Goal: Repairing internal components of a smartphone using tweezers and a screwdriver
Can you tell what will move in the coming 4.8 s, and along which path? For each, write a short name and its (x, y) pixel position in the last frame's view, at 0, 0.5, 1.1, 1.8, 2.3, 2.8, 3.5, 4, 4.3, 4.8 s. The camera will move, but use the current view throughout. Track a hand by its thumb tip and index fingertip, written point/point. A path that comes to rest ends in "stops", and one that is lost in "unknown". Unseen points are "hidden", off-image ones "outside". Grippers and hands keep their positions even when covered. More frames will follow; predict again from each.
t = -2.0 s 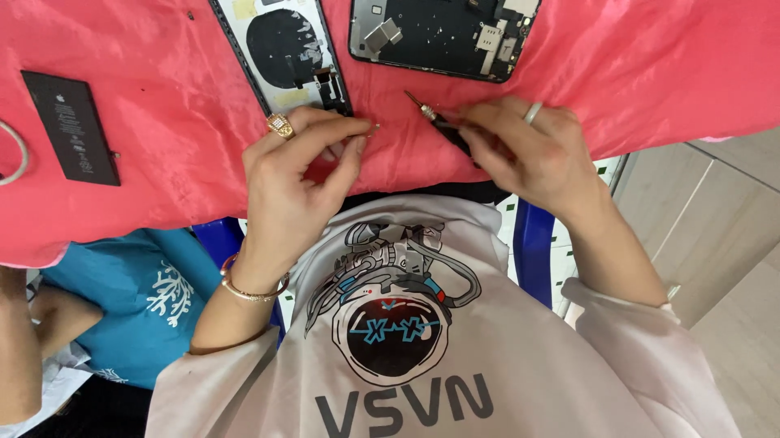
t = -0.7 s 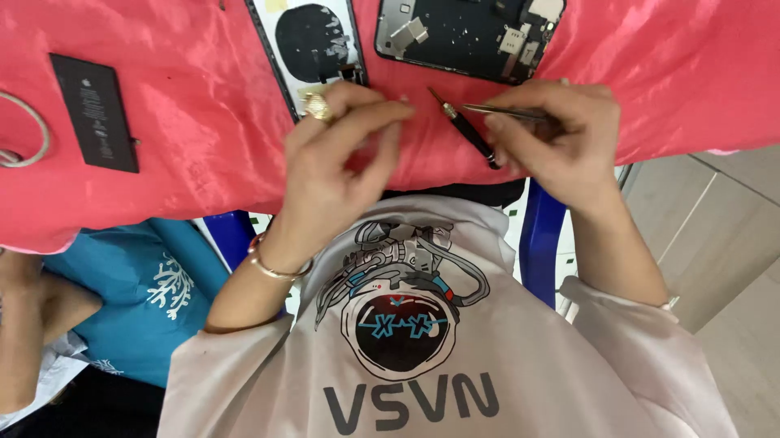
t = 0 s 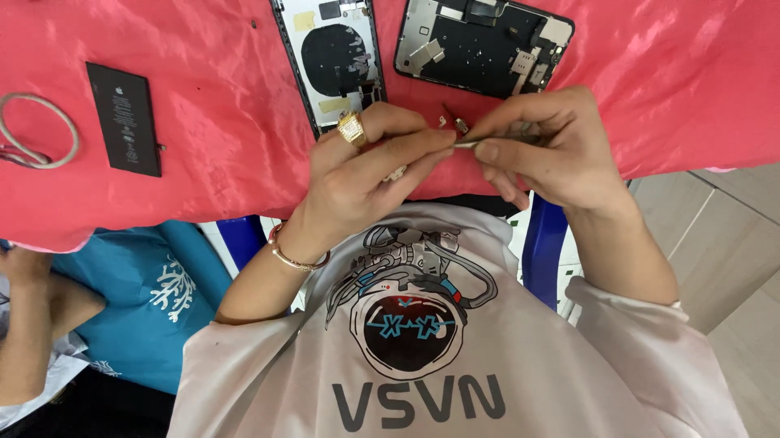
metal tweezers: (494, 142) (467, 180) (467, 206) (464, 213) (463, 211) (495, 155) (486, 144) (479, 150) stops
small metal bracket: (400, 172) (377, 198) (378, 222) (381, 228) (383, 224) (383, 164) (397, 150) (398, 155) (401, 152) (408, 156)
left hand: (446, 150)/(447, 130) (433, 187)/(435, 168) (436, 210)/(443, 193) (437, 216)/(439, 196) (439, 222)/(436, 193) (419, 159)/(421, 137) (420, 147)/(424, 141) (421, 149)/(425, 143) (421, 151)/(426, 143) (424, 154)/(429, 150)
right hand: (477, 149)/(468, 141) (471, 185)/(474, 173) (484, 215)/(483, 197) (484, 221)/(485, 207) (480, 222)/(482, 201) (477, 154)/(476, 149) (466, 145)/(469, 136) (465, 148)/(467, 143) stops

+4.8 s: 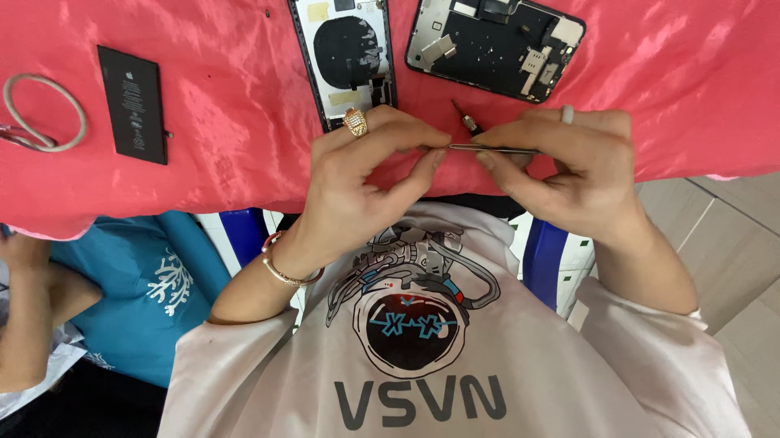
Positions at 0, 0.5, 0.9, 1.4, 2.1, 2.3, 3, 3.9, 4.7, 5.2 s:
metal tweezers: (495, 148) (484, 172) (483, 192) (483, 196) (485, 199) (486, 200) (491, 199) (516, 140) (519, 126) (519, 126)
small metal bracket: (424, 148) hidden hidden hidden hidden hidden hidden (401, 175) (372, 165) (359, 163)
left hand: (440, 147)/(445, 143) (438, 161)/(440, 157) (441, 176)/(438, 174) (438, 178)/(436, 177) (438, 178)/(436, 177) (437, 184)/(435, 180) (444, 192)/(438, 187) (434, 184)/(423, 176) (373, 163)/(370, 136) (359, 152)/(364, 130)
right hand: (480, 148)/(483, 139) (474, 173)/(477, 158) (479, 193)/(480, 183) (478, 198)/(483, 184) (475, 202)/(482, 186) (474, 204)/(479, 188) (474, 200)/(481, 187) (491, 142)/(491, 131) (405, 172)/(406, 143) (374, 167)/(376, 153)

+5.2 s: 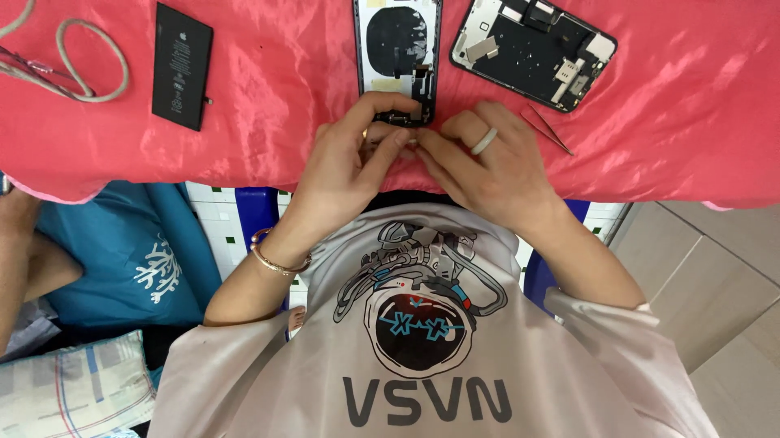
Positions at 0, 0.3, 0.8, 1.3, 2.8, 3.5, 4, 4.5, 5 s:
small metal bracket: (405, 142) (402, 133) (393, 124) (389, 123) (406, 113) (405, 110) (399, 105) (394, 99) (406, 95)
open phone housing with round black coil: (397, 41) (394, 39) (391, 40) (390, 43) (399, 43) (402, 42) (401, 37) (400, 35) (404, 19)
black phone display assembly: (533, 51) (533, 51) (533, 51) (533, 51) (533, 51) (533, 51) (533, 51) (533, 51) (543, 30)
left hand: (407, 131)/(413, 112) (399, 128)/(409, 106) (362, 124)/(361, 104) (365, 131)/(364, 110) (390, 117)/(405, 107) (393, 113)/(381, 103) (386, 107)/(371, 107) (372, 97)/(359, 106) (389, 97)/(395, 80)
right hand: (419, 147)/(423, 134) (408, 141)/(418, 131) (413, 124)/(422, 117) (410, 121)/(413, 113) (474, 112)/(478, 103) (494, 122)/(496, 117) (487, 123)/(490, 120) (486, 121)/(490, 116) (470, 105)/(487, 74)

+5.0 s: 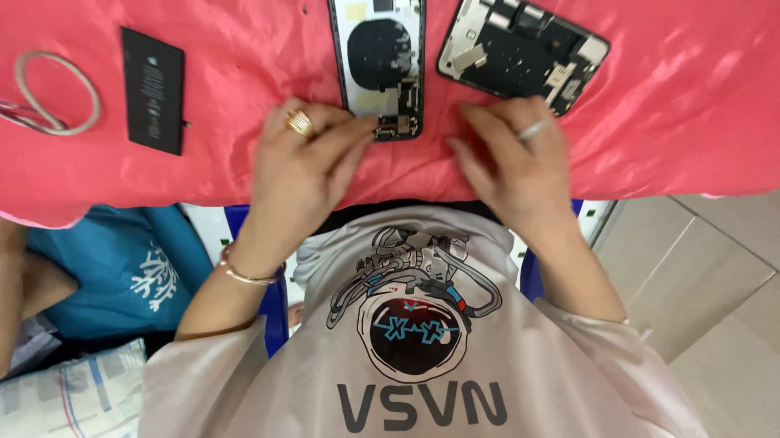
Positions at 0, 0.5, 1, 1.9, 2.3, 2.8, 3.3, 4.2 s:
metal tweezers: (540, 146) (540, 146) (530, 128) (508, 89) (458, 80) (444, 67) (451, 70) (461, 74)
small metal bracket: (386, 131) (399, 90) (403, 66) (407, 53) (399, 42) (390, 40) (393, 44) (397, 41)
open phone housing with round black coil: (379, 55) outside outside outside stops
black phone display assembly: (522, 51) (526, 54) (526, 53) (526, 53) (518, 43) (508, 35) stops
left hand: (369, 135)/(374, 117) (376, 99)/(386, 86) (377, 81)/(387, 77) (393, 53)/(388, 40) (380, 44)/(379, 32) (376, 43)/(372, 30) (371, 42)/(378, 38) (380, 49)/(383, 32)
right hand: (452, 134)/(467, 103) (427, 96)/(439, 75) (504, 143)/(516, 124) (529, 88)/(519, 64) (460, 68)/(464, 47) (438, 51)/(438, 34) (446, 52)/(447, 36) (460, 51)/(457, 43)

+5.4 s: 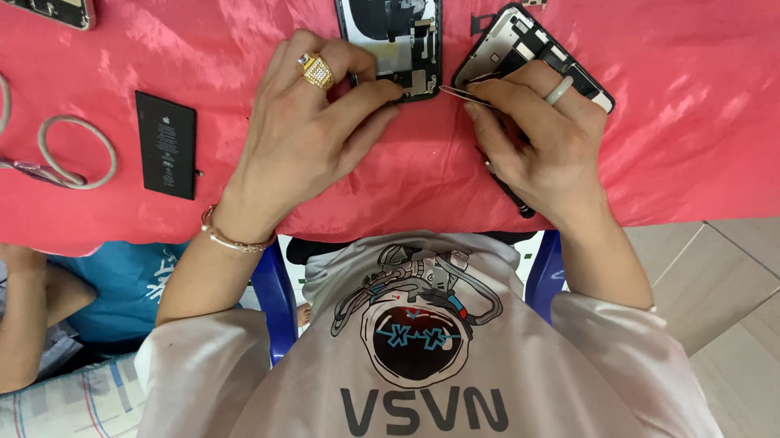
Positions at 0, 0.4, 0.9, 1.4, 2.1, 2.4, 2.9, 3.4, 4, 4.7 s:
metal tweezers: (470, 97) (468, 99) (470, 100) (469, 103) (469, 118) (471, 122) (473, 121) (477, 121) (484, 126) (502, 132)
small metal bracket: (409, 91) (407, 92) (415, 92) (415, 94) (393, 94) hidden hidden hidden hidden hidden
open phone housing with round black coil: (388, 15) (388, 15) (388, 15) (386, 21) (388, 22) (399, 26) (387, 14) stops
left hand: (399, 98)/(395, 85) (398, 98)/(390, 90) (397, 95)/(413, 72) (398, 100)/(406, 87) (359, 94)/(374, 89) (371, 90)/(411, 84) (379, 75)/(427, 80) (391, 88)/(430, 79) (421, 95)/(435, 84) (450, 124)/(453, 100)
right hand: (474, 94)/(473, 89) (469, 95)/(470, 91) (471, 96)/(472, 92) (471, 95)/(468, 92) (470, 115)/(470, 110) (473, 120)/(473, 115) (476, 119)/(475, 113) (479, 118)/(479, 114) (482, 124)/(484, 118) (482, 130)/(485, 125)

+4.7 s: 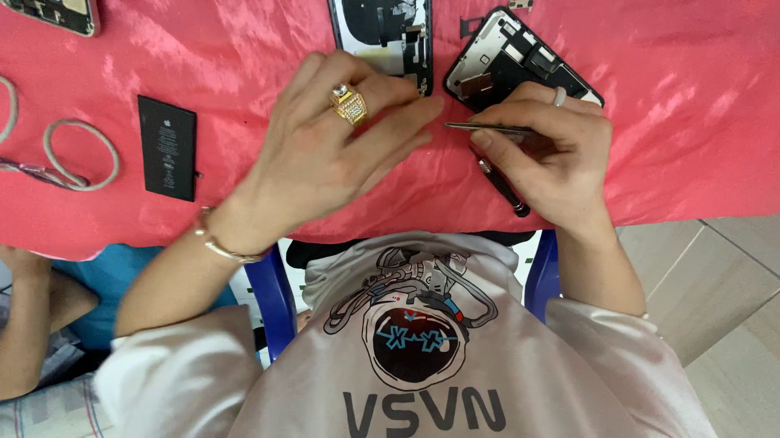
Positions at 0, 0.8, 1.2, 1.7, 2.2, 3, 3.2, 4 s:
metal tweezers: (490, 128) (481, 126) (470, 133) (473, 133) (477, 130) (470, 127) stops
left hand: (436, 119)/(438, 95) (400, 126)/(395, 111) (395, 132)/(398, 119) (411, 117)/(414, 89) (407, 116)/(414, 88) (402, 108)/(418, 81) stops

